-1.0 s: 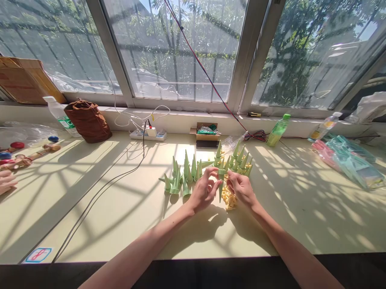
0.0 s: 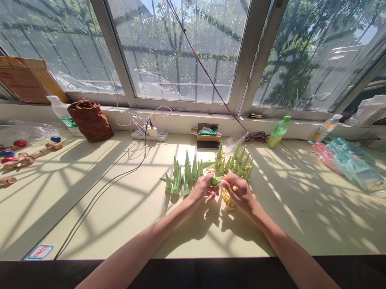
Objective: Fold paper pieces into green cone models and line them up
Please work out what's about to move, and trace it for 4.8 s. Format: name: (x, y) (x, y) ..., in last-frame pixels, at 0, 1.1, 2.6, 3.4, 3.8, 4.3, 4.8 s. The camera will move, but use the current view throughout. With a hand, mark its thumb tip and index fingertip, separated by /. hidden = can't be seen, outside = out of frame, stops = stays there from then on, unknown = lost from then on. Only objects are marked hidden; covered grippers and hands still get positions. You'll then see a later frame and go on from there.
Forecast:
green paper cone: (214, 181) (219, 178) (220, 183) (220, 174) (221, 175) (220, 180) (220, 180)
left hand: (213, 172)/(218, 188) (218, 174)/(217, 177) (219, 176)/(217, 174) (221, 183)/(219, 168) (218, 177)/(216, 169) (220, 176)/(218, 175) (224, 187)/(222, 175)
right hand: (224, 183)/(222, 186) (226, 178)/(225, 185) (226, 180)/(226, 186) (225, 176)/(228, 185) (228, 176)/(227, 179) (226, 179)/(226, 183) (227, 177)/(231, 187)

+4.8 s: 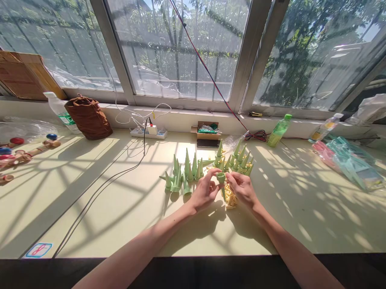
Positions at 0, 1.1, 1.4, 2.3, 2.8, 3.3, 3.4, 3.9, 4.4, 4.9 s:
left hand: (224, 185)/(222, 173) (222, 177)/(221, 170) (225, 185)/(223, 170) (218, 173)/(217, 174) (223, 179)/(218, 174) (224, 184)/(220, 173) (223, 182)/(219, 169) (219, 173)/(221, 174) (225, 185)/(223, 172) (223, 187)/(223, 175)

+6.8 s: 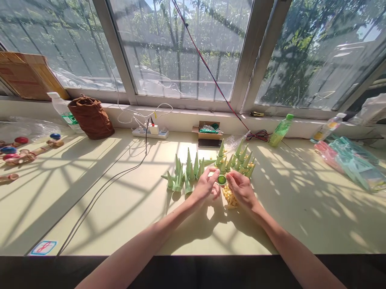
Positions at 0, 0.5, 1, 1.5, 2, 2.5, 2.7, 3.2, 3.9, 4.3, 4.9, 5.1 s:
left hand: (220, 171)/(219, 174) (225, 178)/(222, 174) (225, 188)/(225, 172) (224, 178)/(226, 172) (222, 176)/(226, 179) (223, 180)/(227, 185) (225, 179)/(226, 187) (226, 181)/(222, 191) (225, 178)/(219, 187) (226, 178)/(221, 187) (225, 178)/(222, 185) (223, 176)/(219, 181)
right hand: (227, 176)/(228, 183) (227, 177)/(232, 186) (228, 175)/(234, 186) (229, 174)/(229, 183) (224, 180)/(229, 188) (223, 184)/(230, 191) (222, 185)/(231, 193) (221, 186)/(230, 193) (220, 185)/(230, 193) (221, 184)/(229, 193) stops

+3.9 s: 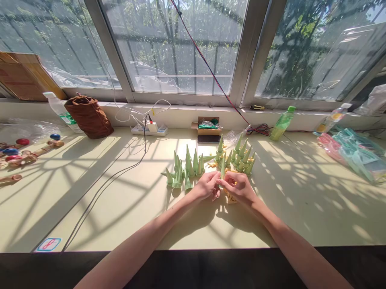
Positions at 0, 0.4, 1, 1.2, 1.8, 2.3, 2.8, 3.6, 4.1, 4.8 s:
green paper cone: (223, 170) (223, 170) (221, 169) (218, 171) (213, 172) (214, 174) (214, 173) (214, 173) (214, 169) (214, 169)
left hand: (224, 173)/(218, 183) (224, 173)/(221, 182) (224, 173)/(221, 180) (221, 171)/(218, 177) (215, 175)/(214, 179) (217, 180)/(217, 174) (217, 178)/(217, 175) (215, 174)/(215, 178) (220, 172)/(218, 175) (220, 169)/(218, 172)
right hand: (219, 180)/(229, 188) (220, 180)/(228, 188) (219, 180)/(229, 189) (221, 177)/(228, 187) (230, 167)/(229, 170) (230, 169)/(228, 167) (226, 172)/(222, 171) (226, 171)/(221, 168) (227, 168)/(228, 166) (228, 168)/(228, 166)

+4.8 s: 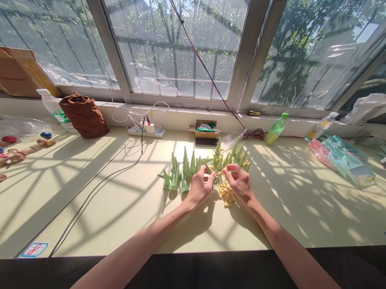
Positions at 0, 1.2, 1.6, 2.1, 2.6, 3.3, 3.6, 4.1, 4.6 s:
right hand: (224, 171)/(225, 170) (220, 175)/(219, 174) (221, 174)/(221, 178) (221, 175)/(219, 174) (221, 174)/(223, 182) (221, 174)/(221, 177) stops

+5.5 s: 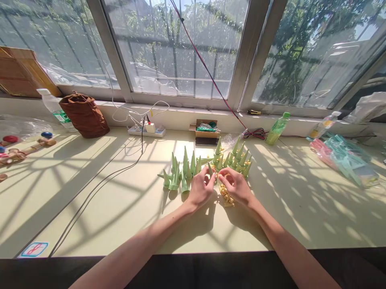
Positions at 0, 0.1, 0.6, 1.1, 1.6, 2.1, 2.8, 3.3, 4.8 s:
right hand: (219, 176)/(220, 178) (219, 176)/(220, 178) (220, 176)/(225, 184) (219, 177)/(220, 178) (220, 178)/(223, 183) (222, 173)/(220, 178) (221, 176)/(221, 179) (222, 177)/(222, 182) (223, 172)/(229, 183)

